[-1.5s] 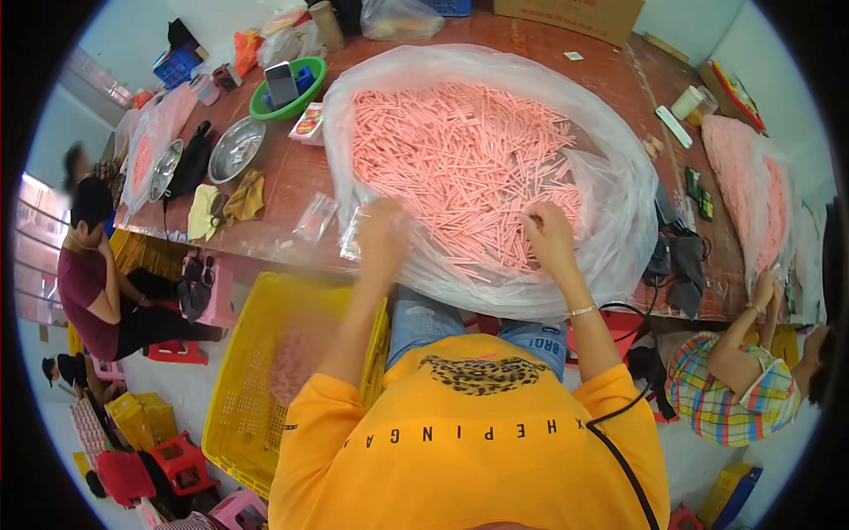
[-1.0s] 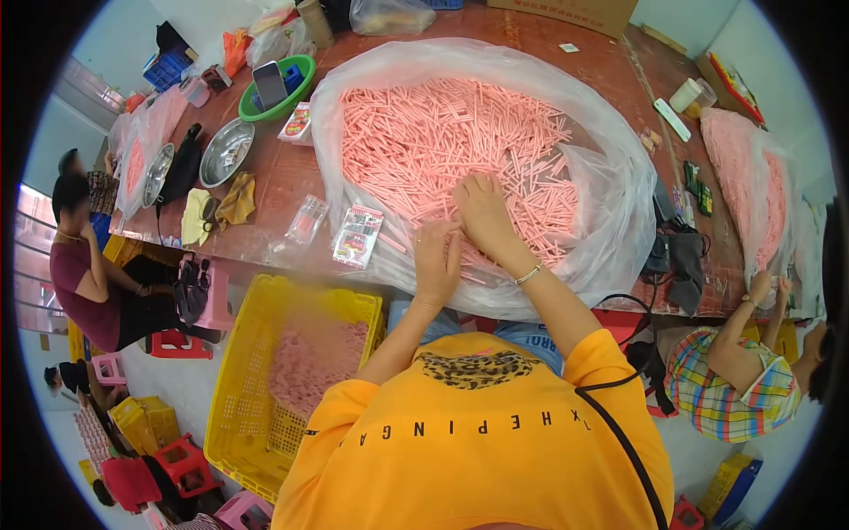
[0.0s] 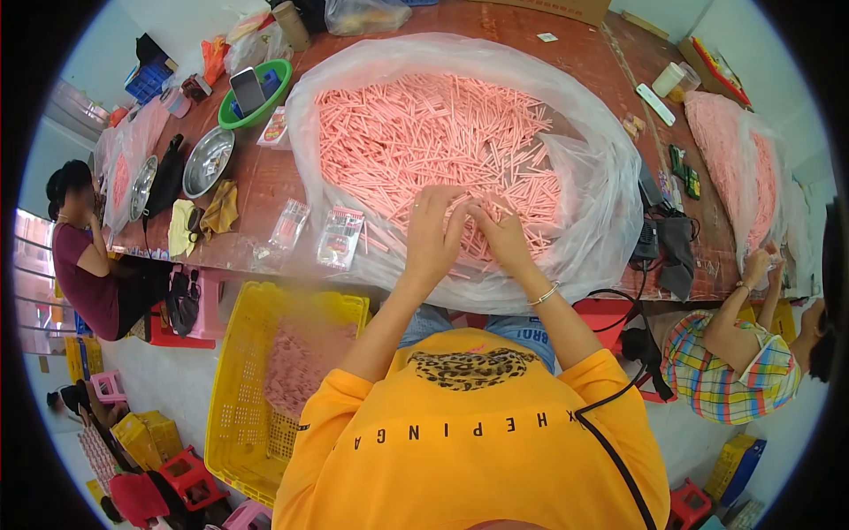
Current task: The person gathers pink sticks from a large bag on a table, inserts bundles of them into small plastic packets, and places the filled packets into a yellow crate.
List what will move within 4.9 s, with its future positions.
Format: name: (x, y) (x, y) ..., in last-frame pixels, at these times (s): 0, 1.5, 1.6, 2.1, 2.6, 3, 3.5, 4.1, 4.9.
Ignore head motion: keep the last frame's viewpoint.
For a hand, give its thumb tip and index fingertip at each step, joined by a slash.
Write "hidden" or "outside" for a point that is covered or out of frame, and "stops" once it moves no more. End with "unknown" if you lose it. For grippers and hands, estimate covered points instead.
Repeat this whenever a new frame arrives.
bundle of pink sticks: (486, 208) (500, 198) (512, 202) (493, 214) (493, 227) (504, 221) (497, 233) (498, 233) (515, 229)
left hand: (462, 204)/(462, 189) (454, 200)/(452, 190) (446, 197)/(442, 182) (477, 221)/(473, 190) (487, 226)/(491, 211) (440, 194)/(430, 170) (466, 238)/(456, 200) (467, 238)/(482, 218) (450, 232)/(457, 227)
right hand: (473, 207)/(470, 203) (513, 171)/(488, 181) (527, 169)/(502, 178) (483, 210)/(482, 214) (475, 219)/(478, 217) (503, 205)/(488, 214) (498, 209)/(491, 237) (477, 217)/(476, 227) (519, 201)/(515, 232)

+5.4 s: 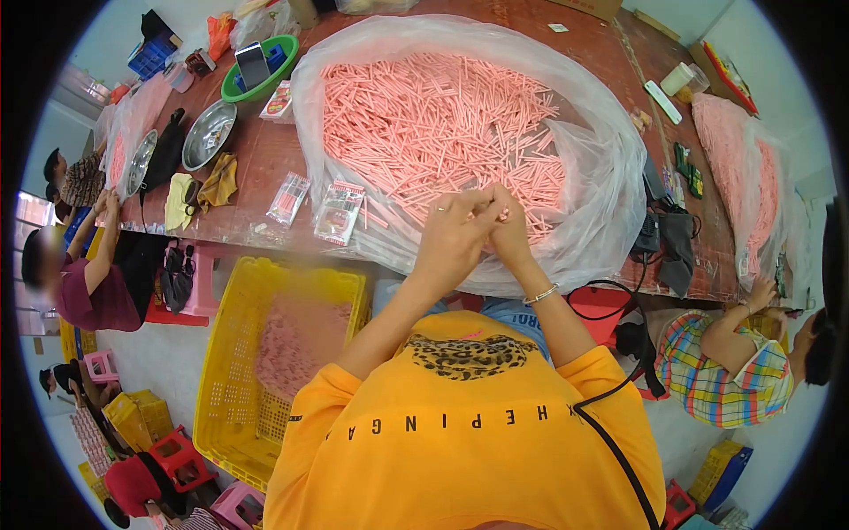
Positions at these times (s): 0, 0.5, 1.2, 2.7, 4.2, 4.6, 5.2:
bundle of pink sticks: (499, 213) (499, 211) (514, 204) (532, 173) hidden hidden hidden
small clear printed packet: (338, 212) (338, 212) (339, 212) (487, 218) (290, 200) stops
left hand: (482, 220)/(496, 204) (487, 211)/(493, 201) (328, 210)/(310, 210) (467, 208)/(472, 211) (288, 204)/(267, 189) (392, 218)/(389, 200) (441, 388)/(415, 345)
right hand: (472, 207)/(481, 207) (480, 208)/(477, 205) (510, 176)/(513, 196) (554, 133)/(523, 158) (488, 202)/(489, 207) (507, 200)/(509, 206) (510, 202)/(513, 210)

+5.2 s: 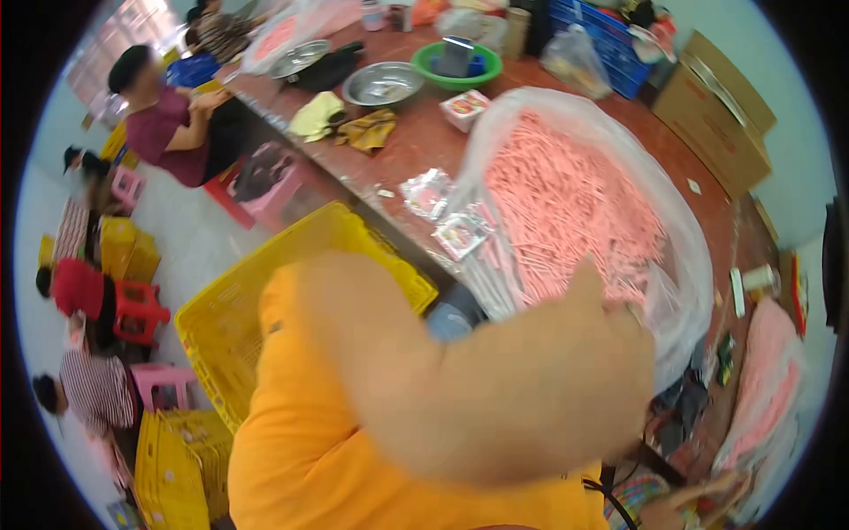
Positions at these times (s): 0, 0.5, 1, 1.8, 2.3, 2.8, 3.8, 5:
bundle of pink sticks: hidden hidden hidden hidden (593, 243) (612, 260) (588, 282) (601, 303)
left hand: (573, 410)/(578, 373) (173, 204)/(186, 190) (237, 162)/(256, 148) (550, 281)/(560, 267) (549, 282)/(558, 270) (551, 282)/(556, 274) (551, 264)/(557, 259) (602, 291)/(610, 281)
right hand: (597, 309)/(595, 317) (596, 308)/(594, 313) (595, 309)/(594, 313) (592, 266)/(608, 266) (584, 226)/(599, 237) (616, 241)/(607, 249) (573, 282)/(584, 289) (592, 292)/(589, 293)

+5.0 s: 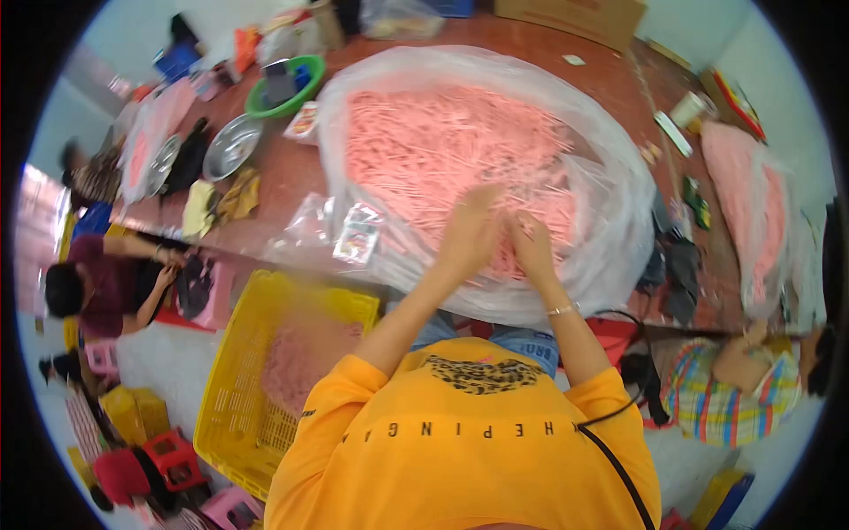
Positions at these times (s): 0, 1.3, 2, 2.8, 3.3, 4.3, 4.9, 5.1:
bundle of pink sticks: (519, 228) (517, 214) (525, 244) (529, 245) (530, 239) (530, 236) (536, 233) (537, 234)
small clear printed packet: (358, 233) (358, 233) (358, 233) (359, 232) (452, 241) (491, 238) (496, 232) (496, 232)
left hand: (505, 219)/(509, 204) (500, 212)/(515, 203) (483, 244)/(488, 225) (336, 214)/(334, 216) (436, 223)/(434, 221) (485, 233)/(480, 232) (479, 222)/(466, 206) (469, 240)/(456, 226)
right hand: (507, 221)/(506, 223) (524, 207)/(523, 195) (512, 234)/(506, 239) (515, 230)/(509, 239) (517, 227)/(511, 241) (506, 233)/(514, 244) (516, 225)/(527, 243) (515, 225)/(527, 242)

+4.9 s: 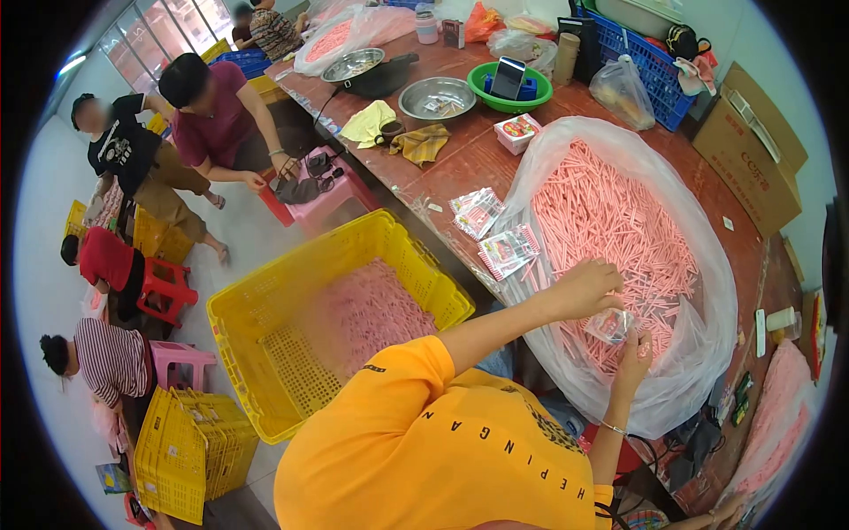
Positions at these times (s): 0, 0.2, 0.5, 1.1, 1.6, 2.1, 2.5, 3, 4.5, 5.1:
bundle of pink sticks: (641, 346) (640, 347) (637, 347) (632, 348) (631, 347) (642, 352) (638, 354) (651, 354) (615, 342) (487, 214)
small clear printed packet: (610, 325) (609, 325) (607, 315) (602, 324) (601, 325) (614, 327) (605, 339) (603, 339) (622, 335) (488, 212)
left hand: (618, 311)/(616, 293) (603, 319)/(600, 302) (658, 413)/(685, 384) (643, 445)/(667, 428) (307, 171)/(312, 174) (613, 297)/(612, 288) (610, 330)/(609, 326) (608, 329)/(605, 330) (614, 320)/(624, 309) (489, 209)/(487, 193)
right hand: (631, 330)/(630, 349) (630, 330)/(629, 348) (627, 329)/(625, 346) (628, 334)/(626, 351) (624, 333)/(621, 348) (629, 336)/(628, 350) (627, 338)/(624, 342) (666, 341)/(647, 339) (629, 336)/(630, 340) (620, 327)/(616, 328)

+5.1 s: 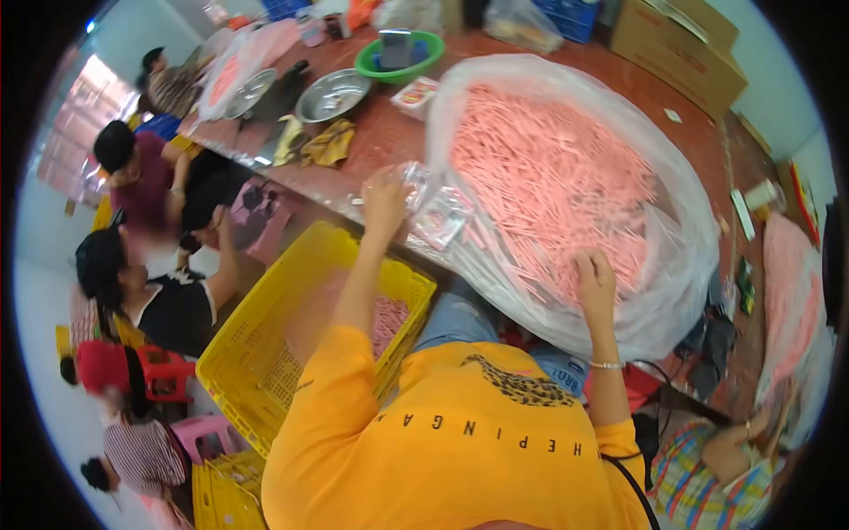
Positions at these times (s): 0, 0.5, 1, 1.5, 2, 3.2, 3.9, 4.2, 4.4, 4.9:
bundle of pink sticks: hidden hidden hidden hidden hidden hidden (606, 245) (587, 235) (586, 237) (621, 242)
left hand: (408, 184)/(401, 169) (294, 218)/(362, 245) (161, 418)/(272, 420) (554, 277)/(528, 289) (563, 291)/(544, 290) (548, 253)/(539, 265) (556, 247)/(549, 259) (578, 222)/(581, 219) (586, 226)/(592, 218) (572, 222)/(585, 222)
right hand: (581, 257)/(578, 259) (607, 259)/(603, 265) (604, 261)/(600, 268) (605, 261)/(600, 267) (614, 257)/(611, 266) (572, 272)/(599, 265) (607, 231)/(599, 233) (580, 235)/(583, 235) (578, 240)/(583, 233) (624, 225)/(612, 226)

